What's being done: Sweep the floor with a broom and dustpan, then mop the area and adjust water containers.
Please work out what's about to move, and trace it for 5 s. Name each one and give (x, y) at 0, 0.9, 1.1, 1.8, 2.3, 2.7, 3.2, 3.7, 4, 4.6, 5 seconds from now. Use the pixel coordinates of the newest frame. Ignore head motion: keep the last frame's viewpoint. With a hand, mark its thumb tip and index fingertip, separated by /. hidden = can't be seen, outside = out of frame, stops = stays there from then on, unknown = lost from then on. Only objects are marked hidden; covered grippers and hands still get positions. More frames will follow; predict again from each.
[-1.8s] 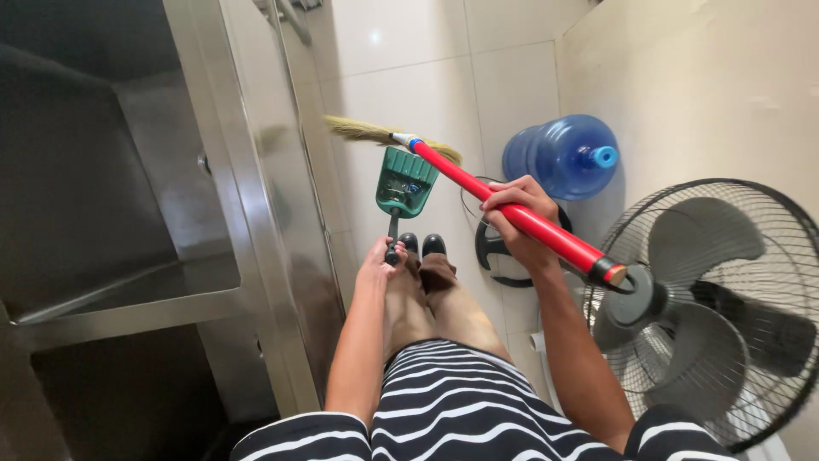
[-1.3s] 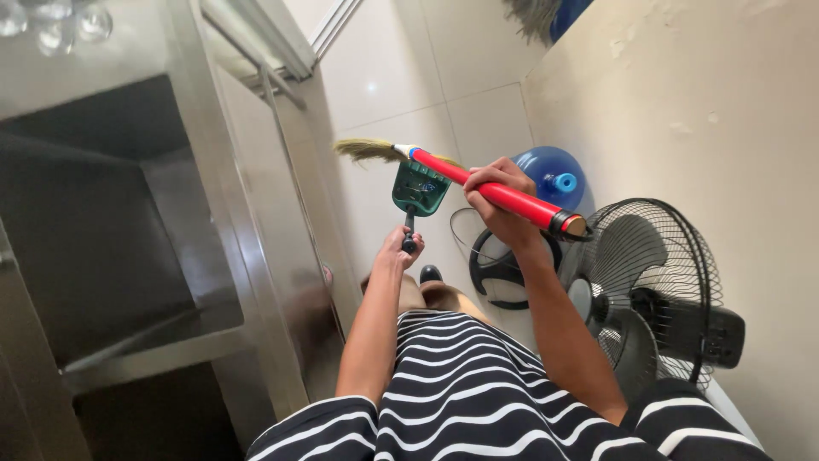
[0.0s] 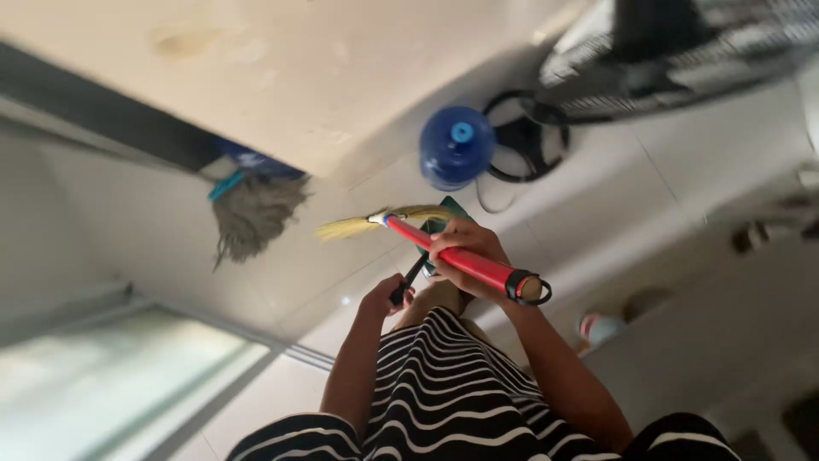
straw broom with red handle: (404, 229) (557, 242) (563, 244) (514, 269) (551, 261) (510, 271) (528, 257) (509, 260) (521, 243) (508, 258) (516, 284)
green dustpan with black handle: (435, 237) (451, 249) (452, 247) (462, 250) (456, 254) (456, 256) (462, 253) (454, 255) (438, 254) (445, 255) (431, 265)
left hand: (408, 280)/(411, 288) (431, 256)/(431, 257) (437, 256)/(437, 258) (453, 259)/(453, 259) (440, 262)/(439, 266) (442, 270)/(440, 269) (441, 266)/(439, 267) (434, 269)/(433, 269) (416, 268)/(416, 270) (417, 270)/(415, 271) (413, 274)/(409, 276)
right hand: (434, 258)/(434, 253) (535, 272)/(545, 268) (535, 271)/(542, 266) (503, 286)/(507, 283) (520, 287)/(526, 284) (509, 311)/(512, 312) (507, 296)/(510, 297) (507, 300)/(513, 304) (504, 283)/(508, 285) (495, 313)/(500, 316) (489, 311)/(493, 313)

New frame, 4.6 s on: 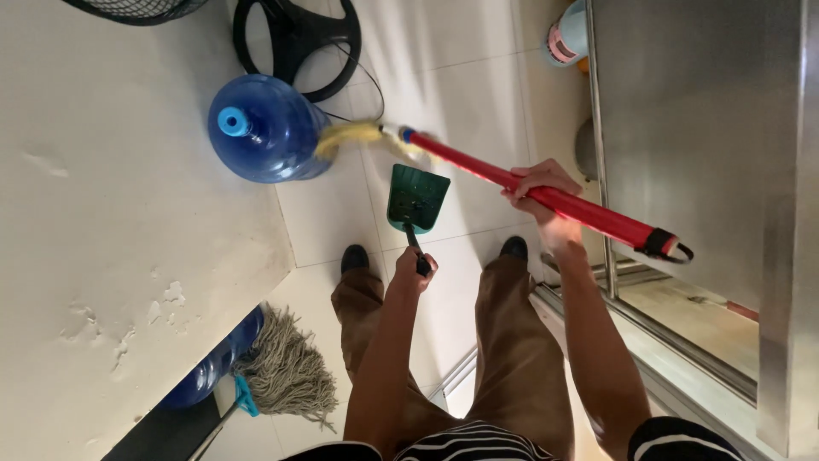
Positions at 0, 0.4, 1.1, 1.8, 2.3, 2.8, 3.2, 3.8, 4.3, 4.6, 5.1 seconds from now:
straw broom with red handle: (438, 149) (483, 146) (466, 150) (437, 209) (499, 222) (449, 275) (376, 253) (376, 296) (411, 284) (416, 332) (481, 293)
green dustpan with black handle: (413, 209) (420, 229) (415, 236) (402, 232) (415, 264) (414, 284) (365, 305) (359, 299) (375, 294) (381, 302) (405, 298)
left hand: (418, 251)/(419, 254) (421, 256)/(423, 261) (415, 276)/(416, 280) (401, 280)/(401, 284) (413, 299)/(413, 304) (415, 311)/(414, 314) (371, 337)/(373, 341) (357, 344)/(358, 351) (371, 328)/(369, 333) (373, 339)/(372, 344) (394, 328)/(393, 332)
right hand: (509, 201)/(516, 197) (504, 198)/(509, 195) (522, 208)/(530, 207) (507, 280)/(513, 271) (523, 270)/(531, 275) (507, 302)/(512, 297) (430, 300)/(430, 299) (458, 345)/(465, 346) (441, 322)/(449, 321) (469, 389)/(475, 387) (487, 334)/(493, 335)

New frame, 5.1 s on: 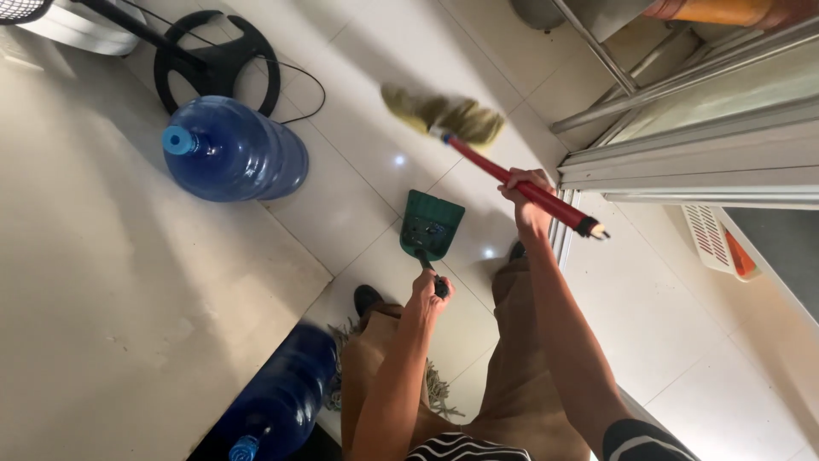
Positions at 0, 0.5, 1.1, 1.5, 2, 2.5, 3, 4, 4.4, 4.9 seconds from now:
straw broom with red handle: (471, 155) (497, 178) (534, 208) (474, 195) (408, 265) (351, 259) (348, 292) (378, 263) (379, 303) (281, 349)
green dustpan with black handle: (427, 236) (437, 241) (461, 247) (434, 273) (403, 298) (384, 313) (382, 301) (393, 296) (393, 303) (348, 304)
left hand: (435, 268)/(436, 273) (441, 287)/(442, 292) (467, 284)/(468, 288) (448, 328)/(451, 334) (422, 335)/(424, 339) (403, 347)/(406, 352) (400, 340)/(402, 345) (401, 335)/(403, 340) (401, 338)/(405, 345) (378, 404)/(373, 390)
right hand: (503, 191)/(509, 186) (570, 247)/(582, 241) (566, 245)/(574, 247) (579, 260)/(588, 257) (469, 268)/(476, 262) (415, 282)/(418, 284) (411, 312)/(416, 312) (414, 303)/(413, 303) (433, 318)/(441, 307) (398, 432)/(418, 418)

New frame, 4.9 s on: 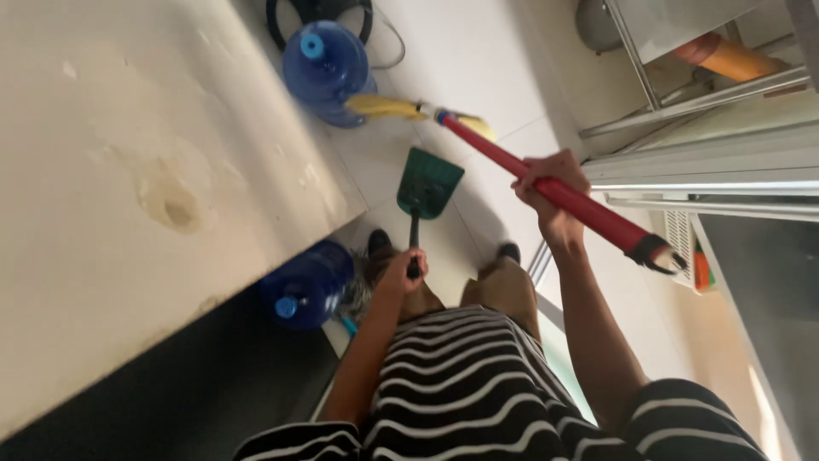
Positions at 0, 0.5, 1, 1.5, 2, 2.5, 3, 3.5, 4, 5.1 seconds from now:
straw broom with red handle: (467, 134) (503, 117) (454, 214) (469, 260) (476, 291) (450, 294) (494, 278) (455, 281) (491, 306) (511, 415)
green dustpan with black handle: (424, 193) (435, 193) (442, 249) (459, 266) (509, 276) (502, 264) (504, 258) (495, 263) (501, 270) (493, 334)
left hand: (426, 270)/(424, 260) (461, 261)/(458, 263) (484, 290)/(484, 294) (518, 268)/(520, 270) (563, 272)/(551, 281) (527, 256)/(526, 257) (519, 243)/(520, 244) (521, 253)/(521, 254) (530, 261)/(530, 261) (507, 306)/(512, 299)
right hand: (515, 191)/(529, 183) (564, 144)/(575, 136) (511, 204)/(516, 198) (502, 231)/(502, 224) (510, 256)/(511, 250) (480, 269)/(481, 267) (491, 246)/(492, 243) (483, 257)/(486, 254) (506, 259)/(505, 256) (511, 376)/(505, 376)

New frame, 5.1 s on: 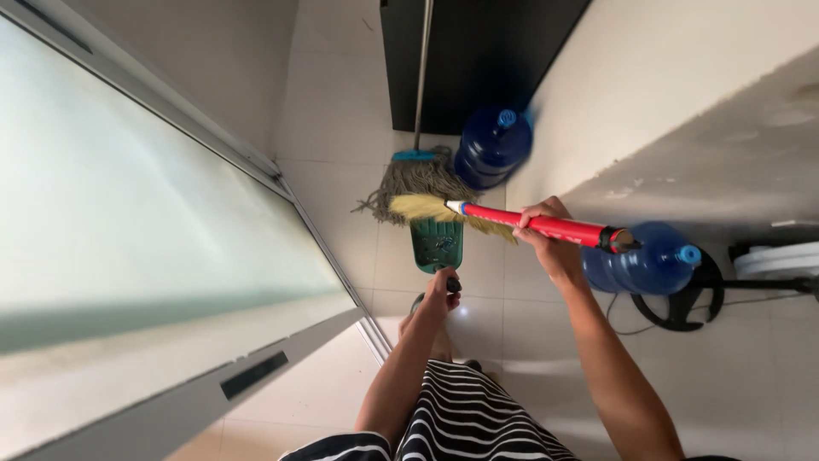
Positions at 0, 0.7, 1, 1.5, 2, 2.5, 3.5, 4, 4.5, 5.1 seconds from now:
straw broom with red handle: (484, 213) (427, 157) (401, 131) (348, 105) (327, 60) (304, 26) (239, 10) (234, 33) (251, 78) (241, 96)
green dustpan with black handle: (438, 251) (394, 230) (385, 219) (368, 210) (350, 172) (348, 147) (312, 139) (308, 151) (301, 162) (291, 152)
left hand: (455, 273)/(455, 280) (410, 233)/(409, 239) (394, 222)/(391, 223) (353, 191)/(355, 199) (331, 148)/(342, 151) (327, 117)/(321, 116) (253, 82)/(247, 79) (247, 96)/(239, 92) (234, 101)/(226, 101) (230, 92)/(217, 95)
right hand: (516, 228)/(525, 223) (444, 151)/(448, 147) (410, 119)/(412, 114) (344, 70)/(347, 68) (315, 16)/(320, 14) outside outside outside (218, 47)/(212, 45) (219, 76)/(207, 64)

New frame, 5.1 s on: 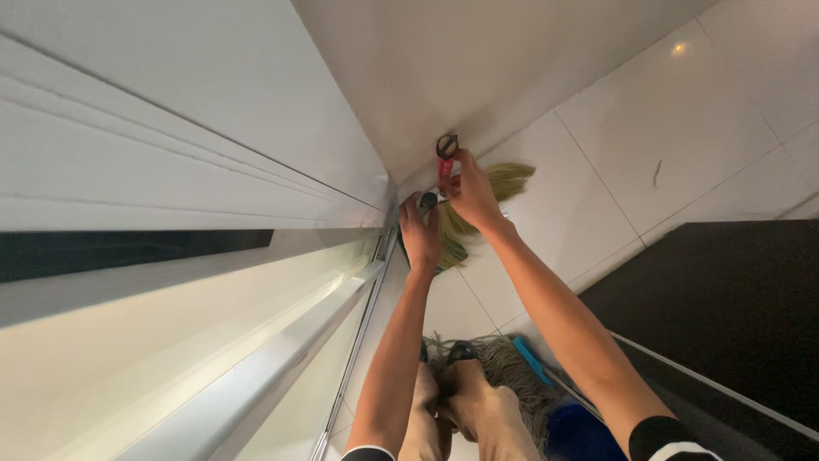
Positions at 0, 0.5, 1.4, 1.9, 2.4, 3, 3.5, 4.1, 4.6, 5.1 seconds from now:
green dustpan with black handle: (429, 243) (412, 229) stops
string mop with metal and blue handle: (557, 382) (557, 382) (557, 382) (557, 382) (557, 382) (557, 382) outside outside outside outside
left hand: (437, 208)/(419, 193) (440, 222)/(403, 207) (639, 418)/(641, 397) outside outside outside outside outside outside outside
right hand: (447, 183)/(451, 156) (455, 202)/(476, 159) outside outside outside outside outside outside unknown

